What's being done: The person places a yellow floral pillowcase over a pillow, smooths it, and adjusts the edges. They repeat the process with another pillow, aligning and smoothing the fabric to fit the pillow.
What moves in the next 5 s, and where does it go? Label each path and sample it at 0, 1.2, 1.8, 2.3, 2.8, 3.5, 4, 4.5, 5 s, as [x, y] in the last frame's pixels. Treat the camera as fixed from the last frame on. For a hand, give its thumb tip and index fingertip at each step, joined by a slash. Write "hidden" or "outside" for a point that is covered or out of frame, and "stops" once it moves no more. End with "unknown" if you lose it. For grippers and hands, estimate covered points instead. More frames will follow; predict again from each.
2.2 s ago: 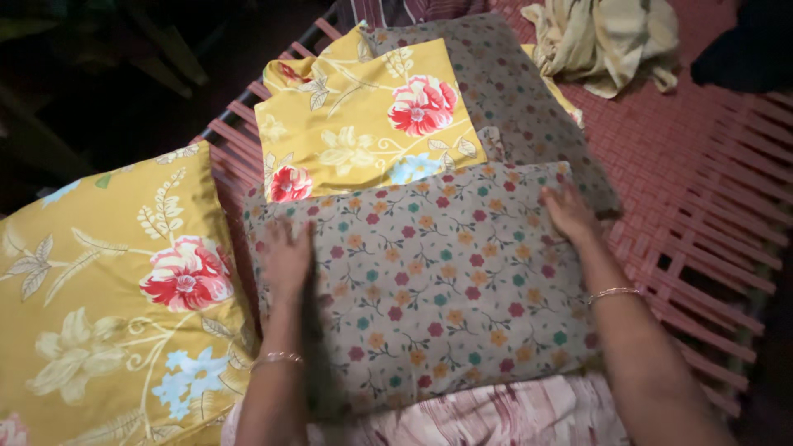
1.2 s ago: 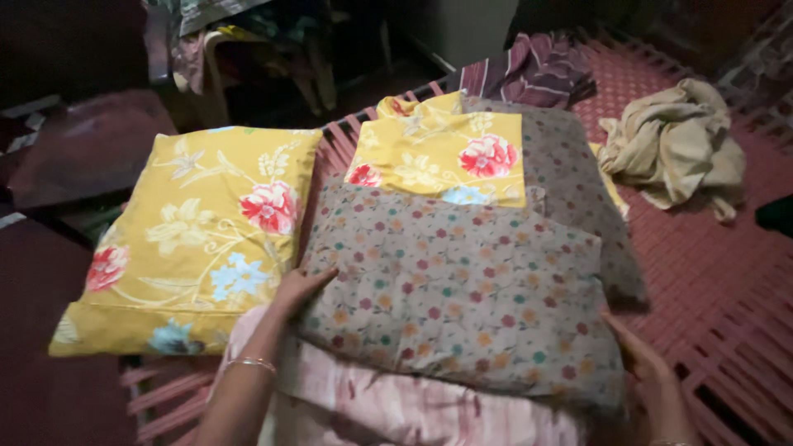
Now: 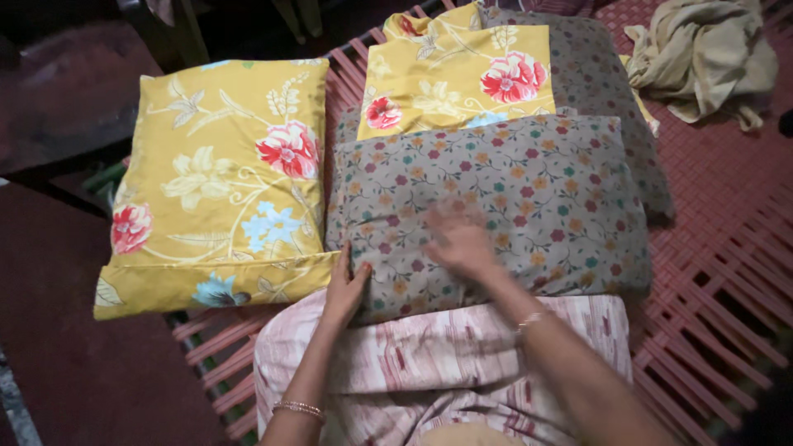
grey floral pillow: [489, 217] [502, 218] [479, 239] [524, 260] [489, 250] [493, 254] [483, 242] [481, 234] [493, 241]
yellow floral pillowcase: [458, 84] [458, 84] [458, 84] [458, 84] [458, 84] [458, 84] [458, 84] [377, 70] [351, 77]
left hand: [367, 264]/[344, 240] [376, 166]/[366, 139] [346, 211]/[336, 211] [395, 189]/[367, 177] [367, 200]/[360, 193] [361, 206]/[359, 195] [377, 139]/[367, 155] [282, 40]/[291, 35] [426, 138]/[432, 122]
right hand: [425, 245]/[426, 212] [610, 321]/[612, 321] [560, 192]/[569, 192] [612, 229]/[620, 238] [519, 144]/[527, 151] [547, 141]/[532, 154] [538, 189]/[537, 194] [571, 209]/[564, 186] [550, 207]/[541, 200]

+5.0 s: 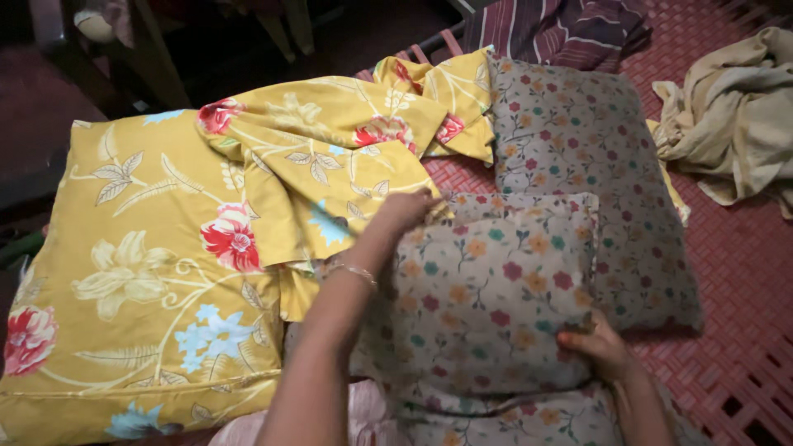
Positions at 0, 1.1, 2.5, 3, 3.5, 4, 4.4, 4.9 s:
grey floral pillow: [496, 365] [467, 360] [452, 362] [456, 357] [476, 355] [471, 347] [488, 345] [501, 368]
yellow floral pillowcase: [335, 161] [352, 170] [344, 158] [341, 158] [347, 163] [355, 159] [340, 170] [346, 195]
left hand: [425, 219]/[432, 198] [311, 263]/[295, 225] [297, 245]/[295, 225] [292, 281]/[289, 256] [295, 281]/[299, 259] [302, 300]/[306, 269] [305, 299]/[302, 269] [331, 316]/[334, 286]
right hand: [568, 338]/[557, 317] [509, 293]/[502, 262] [399, 226]/[413, 216] [454, 205]/[471, 212] [493, 191]/[497, 204] [501, 192]/[509, 194] [349, 372]/[345, 303] [356, 302]/[353, 272]

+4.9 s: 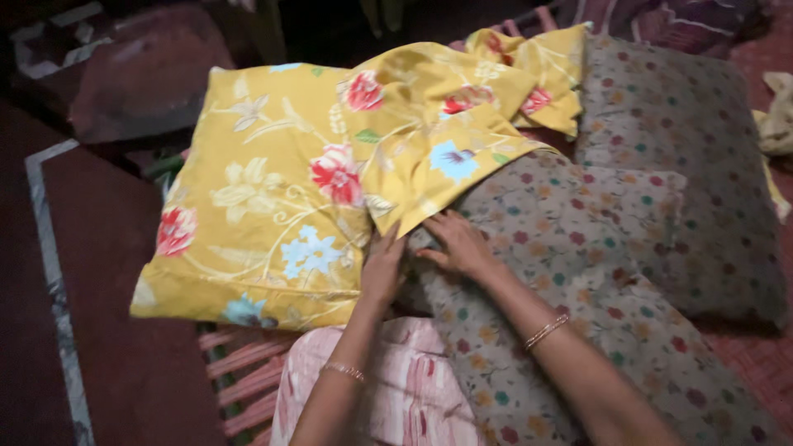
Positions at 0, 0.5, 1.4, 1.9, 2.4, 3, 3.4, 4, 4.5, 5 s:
grey floral pillow: [570, 316] [529, 316] [536, 283] [526, 322] [534, 308] [539, 312] [557, 319] [520, 363] [527, 354] [519, 329]
yellow floral pillowcase: [440, 130] [428, 138] [429, 143] [443, 145] [517, 130] [516, 159] [521, 154] [519, 167] stops
left hand: [400, 263]/[406, 234] [409, 241]/[404, 218] [481, 196]/[486, 187] [395, 243]/[364, 223] [429, 174]/[423, 164] [415, 232]/[411, 213] [454, 263]/[421, 234] [433, 333]/[404, 291] [465, 279]/[455, 241] [429, 234]/[415, 213]
right hand: [427, 248]/[427, 219] [559, 173]/[563, 170] [561, 156]/[561, 156] [571, 196]/[567, 189] [629, 227]/[627, 226] [644, 249]/[642, 236] [624, 277]/[615, 272] [629, 366]/[634, 341] [583, 267]/[598, 254] [640, 239]/[649, 225]

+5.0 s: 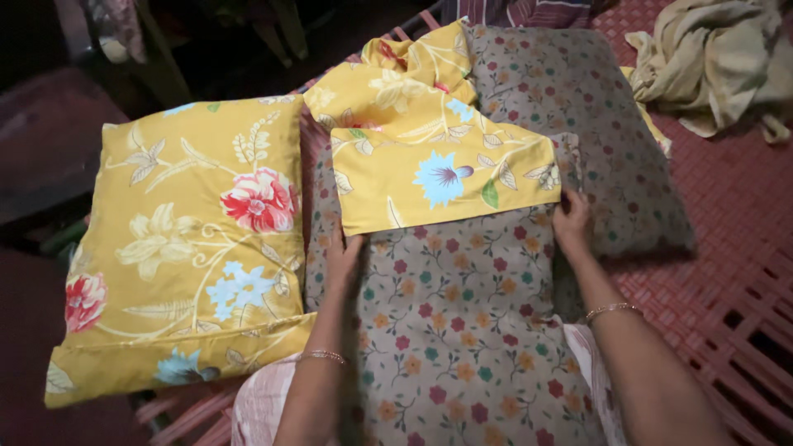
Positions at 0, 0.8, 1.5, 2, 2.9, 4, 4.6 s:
grey floral pillow: [458, 304] [446, 311] [452, 361] [456, 356] [445, 332] [439, 321] [448, 312]
yellow floral pillowcase: [428, 155] [417, 157] [430, 203] [425, 186] [412, 174] [408, 184] [412, 186]
left hand: [361, 235]/[345, 218] [339, 261]/[341, 259] [333, 319]/[336, 316] [366, 278]/[328, 250] [332, 257]/[335, 255] [319, 262]/[312, 254] [326, 289]/[324, 282]
right hand: [553, 201]/[558, 187] [542, 234]/[543, 232] [561, 299]/[561, 296] [517, 248]/[546, 211] [509, 227]/[508, 226] [519, 220]/[520, 212] [541, 264]/[547, 259]

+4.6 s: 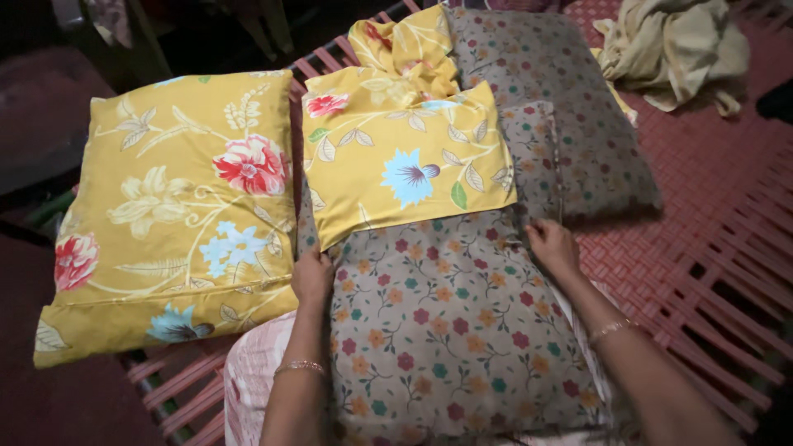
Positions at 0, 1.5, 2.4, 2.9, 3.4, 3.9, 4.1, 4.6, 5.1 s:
yellow floral pillowcase: [406, 155] [408, 161] [399, 151] [397, 160] [397, 160] [397, 160] [397, 160] [397, 160] [403, 175]
left hand: [323, 252]/[322, 248] [378, 229]/[353, 198] [298, 183]/[305, 186] [196, 224]/[188, 233] [402, 179]/[392, 154] [396, 183]/[366, 158] [384, 192]/[343, 168] [374, 252]/[333, 222] [366, 221]/[335, 204]
right hand: [527, 229]/[533, 226] [373, 197]/[375, 164] [417, 178]/[421, 150] [417, 177]/[421, 150] [415, 179]/[414, 151] [421, 178]/[422, 160] [440, 170]/[464, 141] [458, 224]/[482, 193] [470, 192]/[480, 190]

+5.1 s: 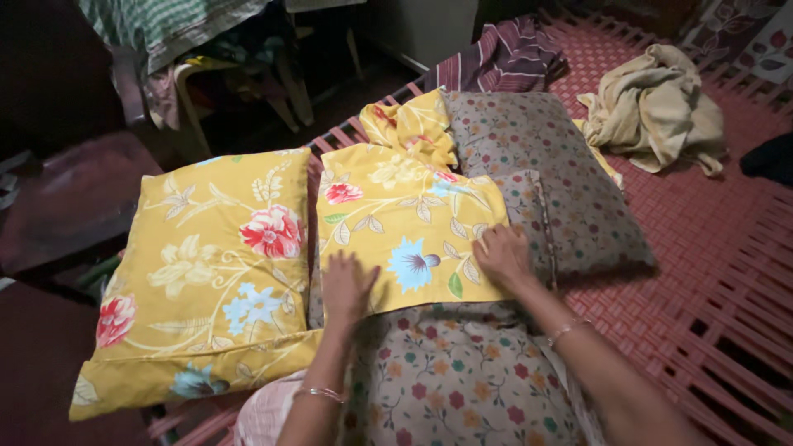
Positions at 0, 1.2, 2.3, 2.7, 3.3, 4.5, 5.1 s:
left hand: [379, 269]/[351, 254] [419, 254]/[402, 226] [411, 226]/[391, 202] [406, 226]/[390, 210] [386, 226]/[369, 202] [424, 322]/[422, 289] [382, 330]/[347, 312]
right hand: [474, 240]/[484, 239] [499, 185]/[509, 188] [423, 222]/[424, 199] [412, 224]/[420, 210] [399, 226]/[411, 202] [433, 318]/[431, 286] [477, 306]/[505, 276]

